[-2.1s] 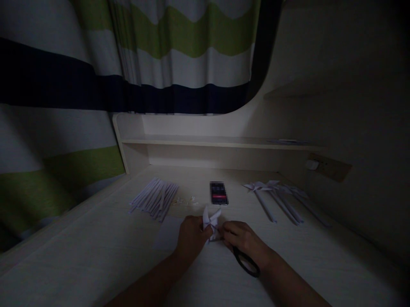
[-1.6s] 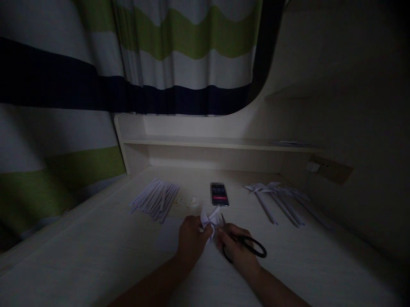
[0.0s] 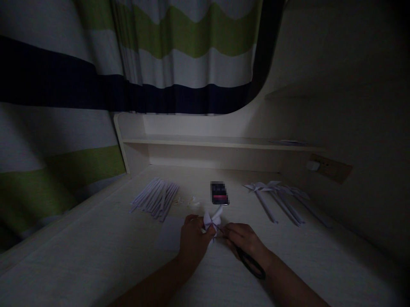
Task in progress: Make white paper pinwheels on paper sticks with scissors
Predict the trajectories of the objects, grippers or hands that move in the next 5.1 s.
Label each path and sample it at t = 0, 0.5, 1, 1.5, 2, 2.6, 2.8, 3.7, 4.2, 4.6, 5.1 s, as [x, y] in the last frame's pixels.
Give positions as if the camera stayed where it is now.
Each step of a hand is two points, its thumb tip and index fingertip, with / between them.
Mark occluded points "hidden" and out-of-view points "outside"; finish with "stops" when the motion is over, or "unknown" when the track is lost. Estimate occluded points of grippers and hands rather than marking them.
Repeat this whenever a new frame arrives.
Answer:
black-handled scissors: [242, 254] [237, 237] [240, 253] [240, 241] [234, 238] [238, 253] [238, 250] [236, 235] [238, 250] [237, 236] [233, 238]
right hand: [225, 240]/[219, 238] [221, 227]/[222, 240] [222, 237]/[220, 242] [220, 231]/[219, 240] [222, 224]/[220, 233] [223, 239]/[218, 240] [222, 237]/[219, 241] [222, 223]/[222, 236] [223, 237]/[217, 237] [219, 226]/[221, 238] [221, 223]/[221, 233]

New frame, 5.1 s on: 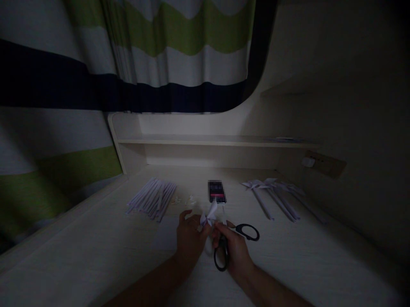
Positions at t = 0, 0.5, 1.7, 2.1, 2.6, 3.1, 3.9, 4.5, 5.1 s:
white paper pinwheel head: [209, 216] [207, 216] [208, 215] [208, 214] [208, 216] [208, 217] [209, 217] [208, 217] [175, 194]
black-handled scissors: [229, 236] [232, 254] [235, 250] [235, 248] [236, 243] [234, 239] [233, 240] [234, 244] [216, 238]
left hand: [207, 222]/[207, 227] [207, 220]/[208, 225] [209, 219]/[209, 216] [209, 219]/[210, 217] [207, 219]/[208, 220] [207, 221]/[208, 221] [209, 221]/[210, 221] [209, 220]/[210, 221] [181, 197]/[179, 199]
right hand: [217, 222]/[217, 232] [217, 235]/[216, 236] [218, 231]/[213, 229] [219, 231]/[213, 229] [216, 226]/[218, 236] [215, 225]/[217, 239] [215, 226]/[218, 238] [217, 229]/[218, 237] [219, 234]/[216, 235]

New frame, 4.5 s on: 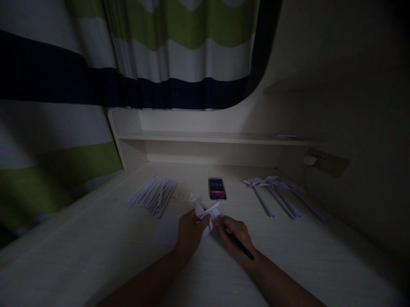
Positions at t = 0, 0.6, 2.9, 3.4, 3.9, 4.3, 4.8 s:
white paper pinwheel head: [208, 213] [176, 190] [178, 194] [203, 208] [205, 211] stops
black-handled scissors: [234, 240] [216, 234] [211, 251] stops
small metal pin: hidden hidden [199, 194] [212, 211] hidden hidden hidden
left hand: [209, 216]/[210, 218] [181, 193]/[179, 196] [179, 196]/[178, 200] [206, 212]/[206, 212] [209, 215]/[207, 218] [209, 216]/[208, 216] [208, 215]/[211, 214]
right hand: [217, 225]/[218, 233] [219, 230]/[216, 231] [200, 195]/[199, 196] [215, 216]/[211, 214] [214, 218]/[211, 218] [213, 218]/[212, 219] [215, 221]/[211, 219]

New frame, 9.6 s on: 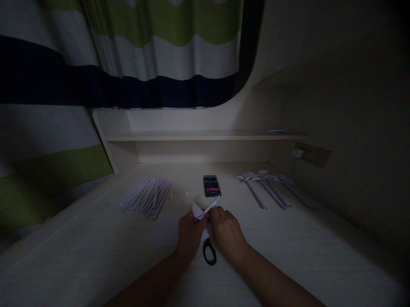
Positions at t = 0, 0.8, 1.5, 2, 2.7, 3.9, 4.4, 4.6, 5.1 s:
white paper pinwheel head: [203, 211] [203, 207] [205, 208] [207, 205] [211, 206] [209, 200] stops
left hand: [208, 219]/[208, 219] [208, 213]/[206, 209] [211, 216]/[208, 213] [210, 213]/[200, 201] [211, 216]/[198, 196] [208, 213]/[209, 209] [209, 212]/[212, 208] [208, 212]/[210, 209] [207, 211]/[209, 215]
right hand: [211, 216]/[210, 219] [212, 215]/[209, 212] [211, 214]/[209, 217] [215, 212]/[214, 211] [220, 208]/[215, 207] [214, 212]/[214, 218] [215, 213]/[213, 216] [214, 214]/[213, 217] [214, 213]/[210, 215]

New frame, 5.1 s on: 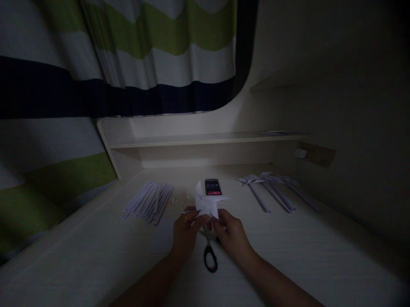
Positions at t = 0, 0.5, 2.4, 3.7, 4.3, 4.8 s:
white paper pinwheel head: [207, 204] [208, 203] [204, 219] [219, 209] stops
rolled white paper stick: hidden hidden hidden hidden [179, 200] [181, 212]
right hand: [214, 219]/[210, 220] [215, 217]/[211, 217] [209, 226]/[208, 229] [225, 211]/[223, 210] [227, 210]/[225, 210] [226, 213]/[223, 213]

